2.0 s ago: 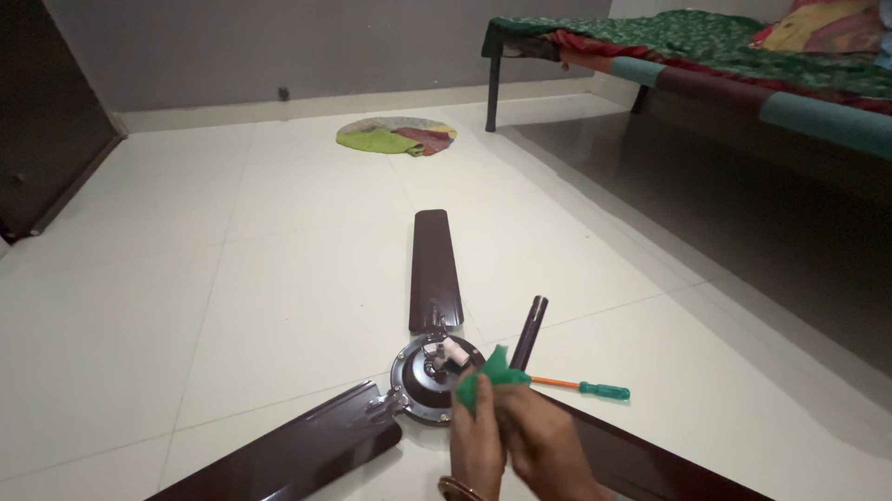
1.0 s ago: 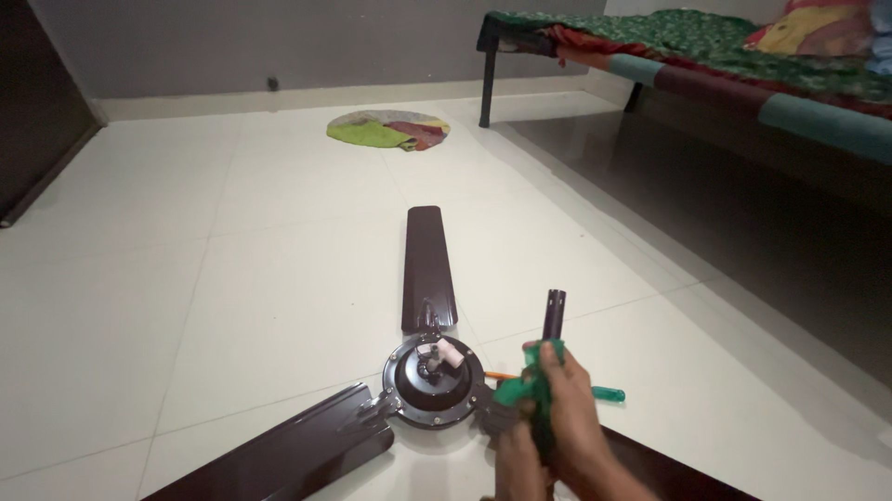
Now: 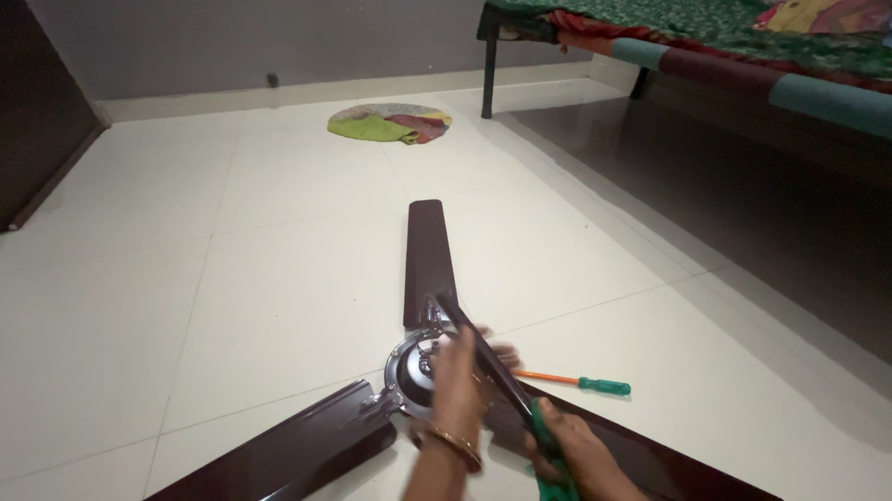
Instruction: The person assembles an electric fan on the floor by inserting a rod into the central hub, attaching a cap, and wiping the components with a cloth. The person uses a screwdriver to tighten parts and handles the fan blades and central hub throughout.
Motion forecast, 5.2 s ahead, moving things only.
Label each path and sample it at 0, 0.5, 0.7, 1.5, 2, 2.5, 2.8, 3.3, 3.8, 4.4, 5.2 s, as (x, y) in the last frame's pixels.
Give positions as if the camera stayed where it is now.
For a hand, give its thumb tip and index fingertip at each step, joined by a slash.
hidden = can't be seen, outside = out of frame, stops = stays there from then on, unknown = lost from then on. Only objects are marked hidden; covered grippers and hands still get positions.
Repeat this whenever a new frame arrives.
dark metal fan downrod: (502, 376) (498, 403) (527, 410) (506, 424) (487, 403) (529, 414) (547, 415) (550, 412) (534, 424) (519, 372) (504, 363)
green wiping cloth: (549, 452) (598, 382) (557, 379) (557, 379) (631, 395) (568, 384) (592, 382) (555, 362) (524, 404) (582, 442) (687, 411)
left hand: (462, 328)/(486, 333) (492, 381)/(514, 407) (522, 407)/(531, 427) (526, 434)/(507, 424) (506, 411)/(486, 408) (542, 413)/(541, 412) (530, 412)/(551, 437) (529, 411)/(553, 418) (492, 349)/(480, 352) (469, 312)/(469, 310) (466, 321)/(465, 319)
right hand: (547, 400)/(539, 442) (601, 336)/(581, 354) (562, 341)/(540, 339) (544, 390)/(538, 384) (627, 353)/(615, 381) (571, 347)/(579, 328) (612, 340)/(607, 319) (553, 354)/(568, 322) (515, 382)/(525, 367) (581, 439)/(566, 410) (659, 369)/(650, 358)

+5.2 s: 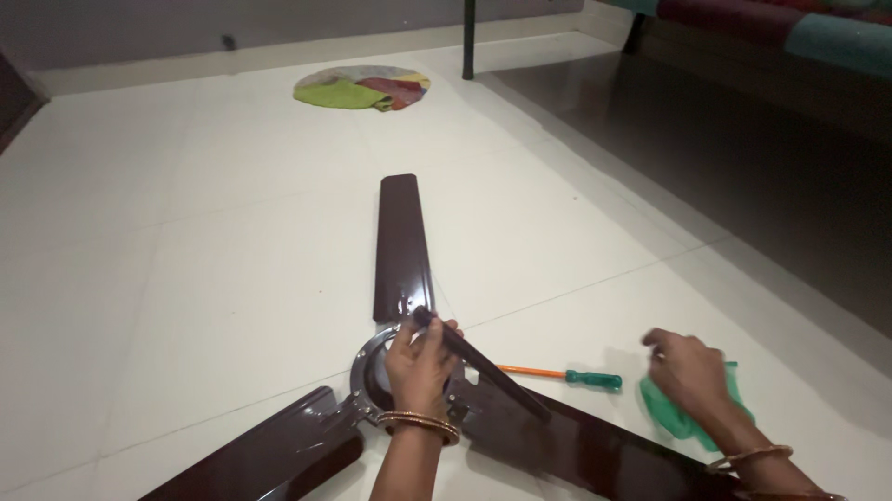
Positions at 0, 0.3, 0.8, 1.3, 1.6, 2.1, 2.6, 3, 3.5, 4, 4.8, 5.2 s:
dark metal fan downrod: (484, 366) (463, 374) (454, 332) (447, 289) (429, 296) (422, 298) (412, 302) stops
left hand: (437, 321)/(437, 317) (453, 328)/(438, 310) (394, 338)/(395, 317) (411, 377)/(394, 355) (420, 362)/(408, 349) (423, 362)/(411, 356) (421, 365)/(413, 356) (395, 364)/(408, 347) (418, 370)/(409, 356) (420, 367)/(409, 352) (417, 346)/(414, 328) (421, 326)/(412, 313)
right hand: (658, 358)/(647, 344) (486, 362)/(479, 330) (438, 329)/(449, 309) (441, 286)/(446, 279) (426, 292)/(426, 284) (418, 295)/(422, 288) (405, 300)/(414, 295) (406, 301)/(418, 296) (406, 301)/(428, 292) (394, 298)/(407, 272) (393, 268)/(384, 244) (398, 271)/(401, 259)

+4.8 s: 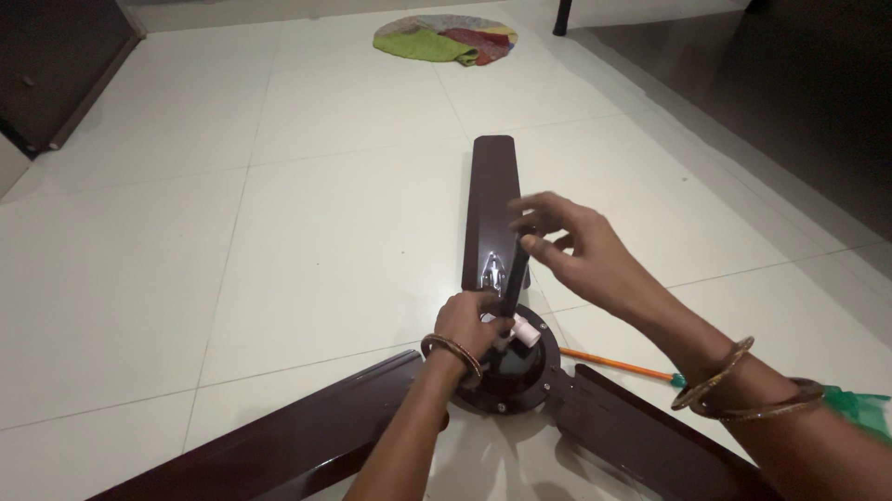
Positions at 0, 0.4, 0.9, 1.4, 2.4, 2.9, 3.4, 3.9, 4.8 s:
dark metal fan downrod: (517, 276) (516, 280) (513, 285) (511, 284) (509, 279) (507, 280) (509, 281) (507, 299) (507, 299)
left hand: (509, 323)/(505, 304) (523, 304)/(510, 289) (521, 304)/(510, 288) (525, 290)/(515, 279) (466, 370)/(445, 326) (470, 372)/(445, 341) (478, 376)/(451, 347) (429, 382)/(402, 332) outside
right hand: (520, 241)/(508, 213) (520, 244)/(520, 231) (523, 260)/(518, 246) (518, 268)/(521, 265) (506, 293)/(508, 281) (501, 298)/(502, 275) (504, 301)/(512, 289) (540, 294)/(545, 290) outside

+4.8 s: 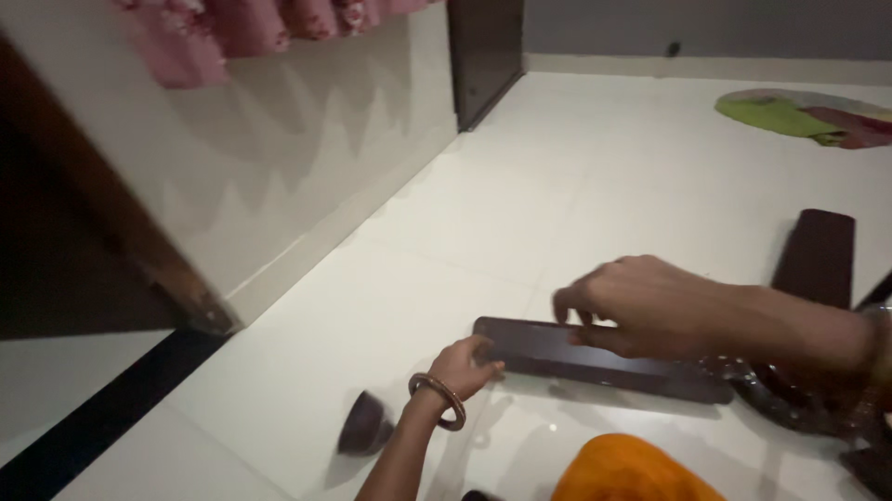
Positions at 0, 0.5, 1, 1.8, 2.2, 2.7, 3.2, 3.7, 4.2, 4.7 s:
dark metal fan downrod: (875, 295) (875, 295) (875, 295) (875, 295) (875, 295) (875, 295) (875, 295) (875, 295) (862, 330) (891, 326)
dark brown fan canopy cap: (479, 495) (479, 495) outside (532, 320) (660, 330) (885, 302) outside outside outside outside
left hand: (501, 366)/(487, 344) outside/(450, 475) (443, 497)/(450, 492) (475, 288)/(523, 308) (625, 272)/(668, 292) outside/(822, 250) outside (800, 287)/(798, 280) (835, 326)/(823, 317) (768, 321)/(773, 309)
right hand: (569, 347)/(567, 329) (469, 480)/(475, 445) (492, 473)/(485, 465) (571, 281)/(566, 267) (699, 298)/(667, 278) outside/(862, 276) outside outside (863, 307)/outside (850, 316)/outside

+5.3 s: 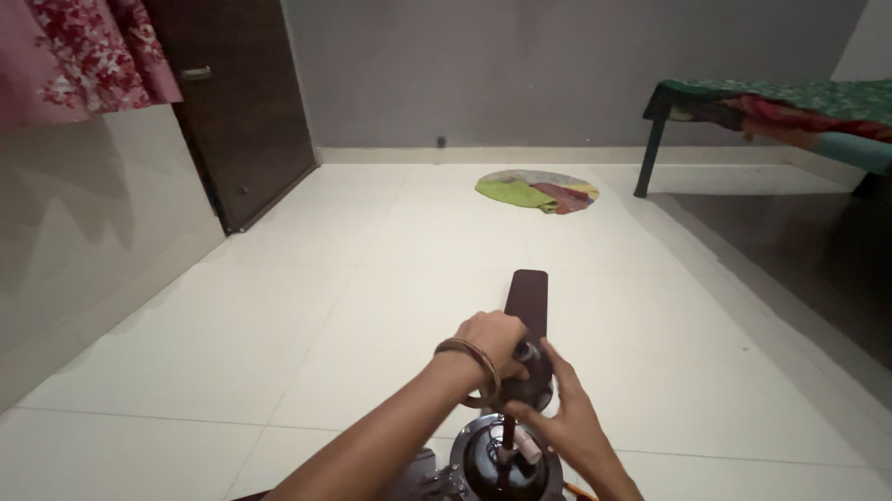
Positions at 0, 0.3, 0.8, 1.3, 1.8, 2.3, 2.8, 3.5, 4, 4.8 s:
green wiping cloth: hidden hidden hidden hidden outside outside (763, 469) (587, 469) outside outside
dark brown fan canopy cap: (521, 376) (525, 379) (515, 379) (577, 321) (698, 437) (710, 488) (653, 461) (574, 445) (763, 428) (763, 428)
left hand: (524, 379)/(519, 351) (526, 376)/(517, 349) (520, 378)/(514, 348) (554, 341)/(542, 298) (664, 431)/(697, 439) (680, 458)/(737, 487) (614, 425)/(666, 442) (555, 404)/(585, 419) (581, 385)/(570, 387) (790, 467)/(752, 465)
right hand: (507, 407)/(544, 341) (526, 430)/(520, 407) (506, 416)/(506, 414) (543, 414)/(550, 394) (764, 495)/(784, 486) outside (766, 469)/(755, 446) outside/(576, 452) (621, 465)/(597, 435) (858, 471)/(843, 446)

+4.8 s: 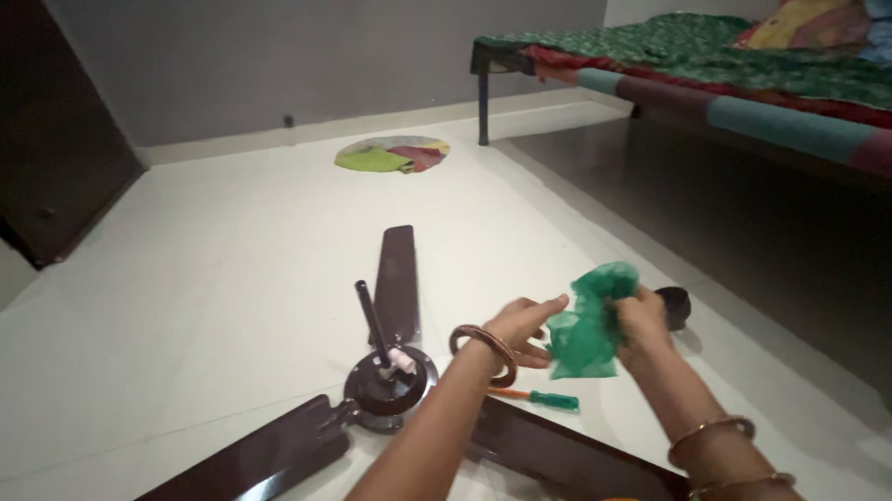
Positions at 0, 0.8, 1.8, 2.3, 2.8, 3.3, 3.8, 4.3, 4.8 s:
green wiping cloth: (592, 320) (561, 346) (460, 286) (462, 278) (404, 342) (398, 318) (437, 322) (466, 330) (366, 346)
dark brown fan canopy cap: (670, 308) (570, 339) (459, 316) (412, 311) (405, 324) (393, 338) (397, 335) (397, 355) (371, 372)
left hand: (562, 303)/(548, 314) (558, 330)/(550, 336) (436, 279)/(458, 276) (379, 295)/(401, 290) (375, 302)/(402, 307) (372, 295)/(406, 313) (346, 309)/(387, 330) (364, 319)/(383, 332) (349, 343)/(373, 345)
right hand: (608, 296)/(602, 284) (566, 364)/(571, 355) (477, 293)/(466, 302) (480, 303)/(482, 278) (404, 355)/(391, 353) (405, 365)/(388, 343) (424, 326)/(420, 328) (472, 313)/(471, 305) (383, 392)/(351, 345)

